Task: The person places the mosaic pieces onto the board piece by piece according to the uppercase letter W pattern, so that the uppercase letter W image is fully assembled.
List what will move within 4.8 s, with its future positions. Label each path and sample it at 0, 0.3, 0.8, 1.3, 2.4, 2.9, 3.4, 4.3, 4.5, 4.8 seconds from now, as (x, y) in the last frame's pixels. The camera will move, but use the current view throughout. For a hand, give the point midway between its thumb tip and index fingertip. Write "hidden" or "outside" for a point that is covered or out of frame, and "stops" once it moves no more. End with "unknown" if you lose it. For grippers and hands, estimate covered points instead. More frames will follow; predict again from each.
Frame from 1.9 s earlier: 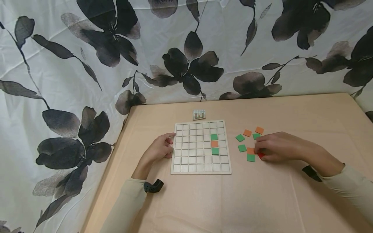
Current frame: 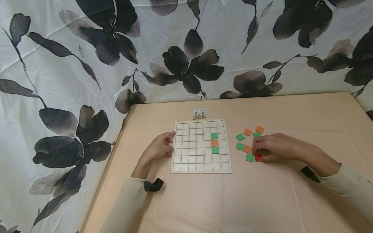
red quarter-circle tile: (258, 157) (257, 157) (256, 155) (257, 155) (250, 151) (247, 151) (241, 150) (227, 150) (225, 151) (222, 152)
right hand: (259, 159) (258, 159) (256, 158) (258, 157) (251, 153) (249, 153) (243, 153) (228, 152) (226, 152) (223, 153)

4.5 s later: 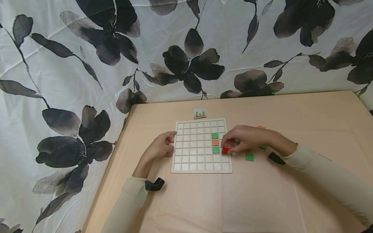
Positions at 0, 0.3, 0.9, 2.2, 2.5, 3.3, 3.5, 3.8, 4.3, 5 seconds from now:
red quarter-circle tile: (225, 151) (222, 151) (218, 156) stops
right hand: (226, 151) (223, 153) (218, 157) (218, 157) (225, 157) (244, 157) (247, 157) (250, 158) (251, 158) (247, 153)

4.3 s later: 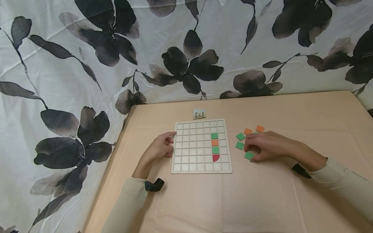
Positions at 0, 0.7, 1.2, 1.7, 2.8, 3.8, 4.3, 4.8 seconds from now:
green square tile: (249, 155) (245, 152) (243, 149) (240, 148) (225, 147) (212, 152) (209, 155) (208, 157)
right hand: (250, 158) (246, 153) (243, 151) (240, 149) (225, 148) (212, 152) (209, 156) (208, 159)

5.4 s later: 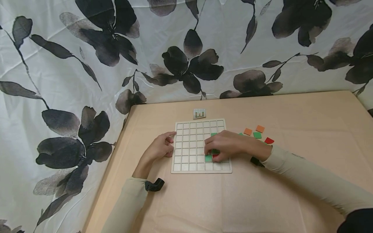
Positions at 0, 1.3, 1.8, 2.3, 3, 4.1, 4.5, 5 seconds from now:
orange square tile: hidden hidden hidden (250, 142) (248, 141) (247, 138) (244, 138) (233, 140)
right hand: (209, 159) (234, 147) (243, 143) (250, 145) (249, 142) (248, 140) (245, 140) (234, 141)

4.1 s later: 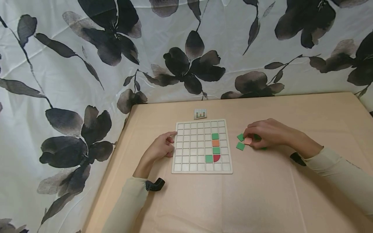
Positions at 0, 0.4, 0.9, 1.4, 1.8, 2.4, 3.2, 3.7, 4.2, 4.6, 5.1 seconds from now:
orange square tile: (248, 140) (244, 140) (233, 142) (223, 144) (216, 148) (207, 154) (202, 158) stops
right hand: (248, 142) (245, 142) (234, 143) (222, 146) (216, 149) (207, 155) (201, 161) (199, 161) (203, 159) (215, 155) (230, 150)

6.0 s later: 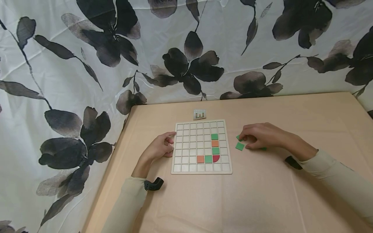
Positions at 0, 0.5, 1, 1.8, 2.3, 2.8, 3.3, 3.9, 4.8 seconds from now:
green square tile: (240, 147) (240, 147) (237, 149) (237, 150) (240, 147) (240, 145) (240, 146) (234, 144) (220, 144)
right hand: (244, 145) (242, 147) (242, 150) (238, 152) (241, 148) (240, 147) (241, 148) (234, 146) (220, 147)

